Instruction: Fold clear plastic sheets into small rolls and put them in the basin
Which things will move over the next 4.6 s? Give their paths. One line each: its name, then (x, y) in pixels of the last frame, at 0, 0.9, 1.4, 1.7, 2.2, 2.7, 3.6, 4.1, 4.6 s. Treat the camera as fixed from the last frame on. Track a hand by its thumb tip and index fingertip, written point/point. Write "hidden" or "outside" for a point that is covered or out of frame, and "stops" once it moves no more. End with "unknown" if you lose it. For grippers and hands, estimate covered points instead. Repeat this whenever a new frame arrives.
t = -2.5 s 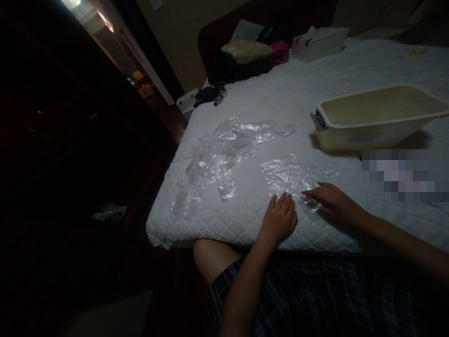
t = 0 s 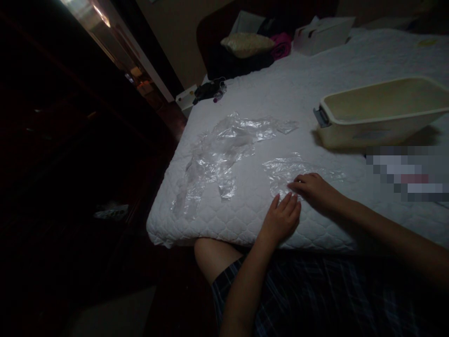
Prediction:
clear plastic sheet: (293, 175) (303, 181) (302, 181) (302, 182) (304, 181) (304, 179) stops
left hand: (297, 216)/(301, 205) (314, 210)/(313, 198) (312, 213)/(310, 203) (312, 213)/(311, 201) (311, 213)/(310, 204) (314, 216)/(313, 205) stops
right hand: (296, 190)/(288, 189) (342, 194)/(332, 191) (340, 202)/(329, 200) (334, 196)/(323, 192) (337, 203)/(322, 201) (322, 196)/(316, 192) (319, 197)/(308, 192) (317, 200)/(302, 191) (346, 188)/(336, 178)

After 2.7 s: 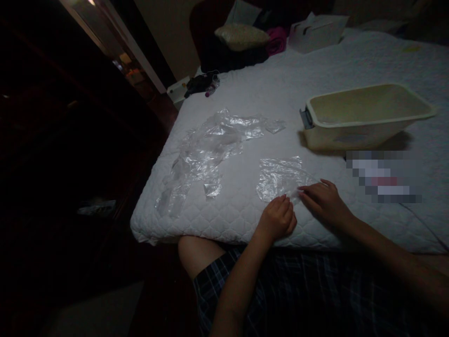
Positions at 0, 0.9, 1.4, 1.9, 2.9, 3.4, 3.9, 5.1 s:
right hand: (301, 196)/(297, 192) (299, 197)/(290, 192) (297, 200)/(284, 192) (324, 189)/(316, 179) (330, 186)/(326, 184) (320, 181)/(314, 172) (295, 180)/(290, 166) (302, 170)/(303, 176)

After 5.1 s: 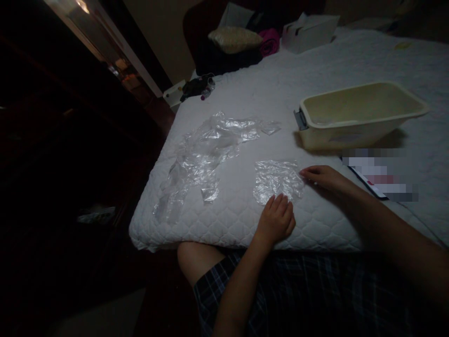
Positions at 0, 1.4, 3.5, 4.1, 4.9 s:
right hand: (298, 171)/(300, 177) (296, 183)/(293, 181) (288, 164)/(289, 164) (290, 166)/(290, 165) (290, 168)/(290, 166)

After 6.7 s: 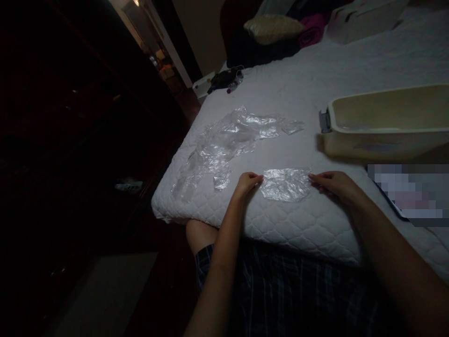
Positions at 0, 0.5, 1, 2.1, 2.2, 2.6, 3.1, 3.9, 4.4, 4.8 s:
clear plastic sheet: (286, 184) (283, 184) (283, 185) (282, 191) stops
left hand: (266, 175)/(261, 181) (268, 181)/(263, 178) (266, 184)/(263, 179) (261, 185)/(264, 183) (261, 185)/(264, 182) (261, 181)/(262, 176) (266, 188)/(263, 191) (263, 188)/(259, 181) (265, 194)/(267, 183) (264, 193)/(265, 186)
right hand: (307, 175)/(313, 184) (302, 180)/(307, 180) (303, 181)/(308, 180) (303, 182)/(298, 170) (289, 195)/(284, 178) (284, 205)/(280, 185) (284, 205)/(280, 185) (304, 182)/(305, 174) (292, 190)/(289, 178) (291, 189)/(291, 181)

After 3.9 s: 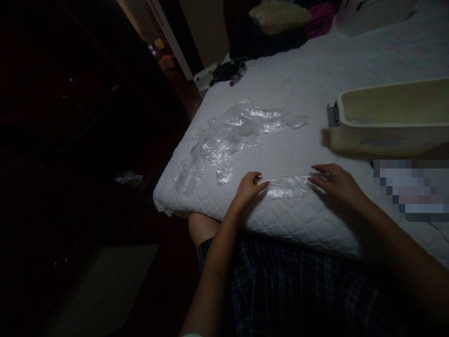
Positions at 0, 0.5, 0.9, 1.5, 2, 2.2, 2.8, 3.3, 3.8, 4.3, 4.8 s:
clear plastic sheet: (287, 186) (283, 186) (284, 186) (286, 193) (286, 194) (287, 194) (288, 195) (286, 196) (287, 197) (294, 190) (281, 180)
left hand: (267, 182)/(262, 175) (268, 188)/(270, 178) (268, 187)/(269, 180) (270, 198)/(274, 201) (268, 202)/(274, 202) (269, 212)/(276, 201) (274, 219)/(276, 201) (275, 219)/(279, 202) (275, 218)/(279, 202) (269, 219)/(271, 201) (293, 218)/(277, 197)
right hand: (308, 176)/(309, 168) (295, 185)/(292, 173) (294, 184)/(294, 175) (304, 193)/(299, 194) (311, 202)/(296, 193) (309, 215)/(298, 193) (271, 216)/(268, 193) (290, 212)/(288, 188) (292, 213)/(288, 189) (320, 204)/(319, 181) (291, 198)/(287, 178)

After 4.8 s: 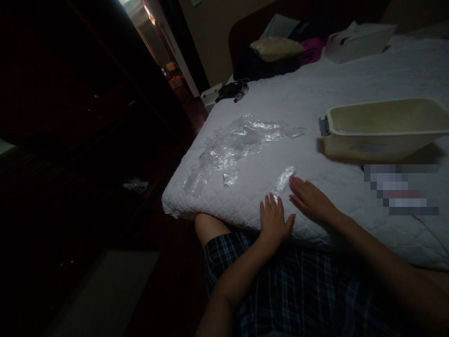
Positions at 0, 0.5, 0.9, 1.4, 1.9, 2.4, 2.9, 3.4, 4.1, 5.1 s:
clear plastic sheet: (282, 183) (281, 194) (281, 194) (286, 194) (285, 193) (286, 183) stops
left hand: (294, 216)/(279, 198) (264, 207)/(270, 200) (274, 197)/(277, 192) (278, 197)/(281, 193) (279, 194)/(281, 191) (279, 186)/(279, 191) (279, 184)/(278, 192) (279, 186)/(279, 191) (280, 185)/(277, 188) (286, 195)/(290, 189)
right hand: (292, 198)/(288, 180) (291, 197)/(284, 184) (291, 196)/(284, 183) (294, 198)/(287, 187) (293, 197)/(288, 193) (291, 189)/(290, 192) (291, 187)/(291, 192) (291, 187)/(290, 191) (291, 188)/(291, 189) (293, 193)/(288, 188)

